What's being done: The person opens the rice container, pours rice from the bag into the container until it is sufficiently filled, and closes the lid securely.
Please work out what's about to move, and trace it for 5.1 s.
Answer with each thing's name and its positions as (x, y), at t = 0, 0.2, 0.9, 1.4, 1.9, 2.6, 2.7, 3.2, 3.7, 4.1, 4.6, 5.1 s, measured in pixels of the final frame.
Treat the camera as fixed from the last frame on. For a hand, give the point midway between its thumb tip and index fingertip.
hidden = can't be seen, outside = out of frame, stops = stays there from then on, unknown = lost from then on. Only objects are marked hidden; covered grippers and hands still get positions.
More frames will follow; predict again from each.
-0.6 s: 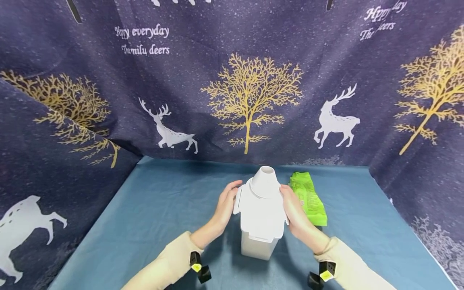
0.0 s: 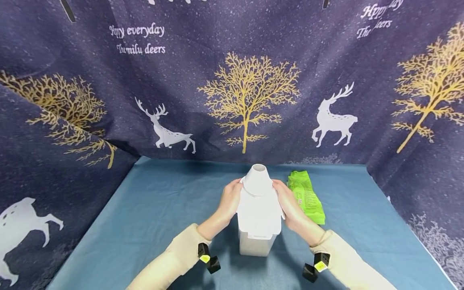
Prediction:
left hand: (242, 181) (241, 181) (243, 183) (242, 183) (242, 182) (242, 182) (242, 182) (244, 182) (243, 182) (239, 184) (239, 191) (238, 190)
right hand: (269, 183) (268, 182) (266, 181) (266, 181) (266, 181) (268, 182) (270, 182) (267, 185) (267, 187) (273, 190) (275, 197) (275, 195)

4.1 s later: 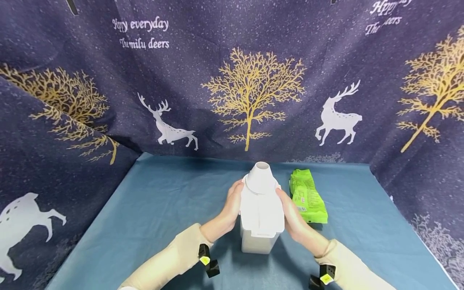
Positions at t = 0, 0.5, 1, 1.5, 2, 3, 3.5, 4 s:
white rice container with lid and cup: (261, 211) (261, 211) (261, 209) (260, 205) (260, 203) (260, 201) (260, 197) hidden

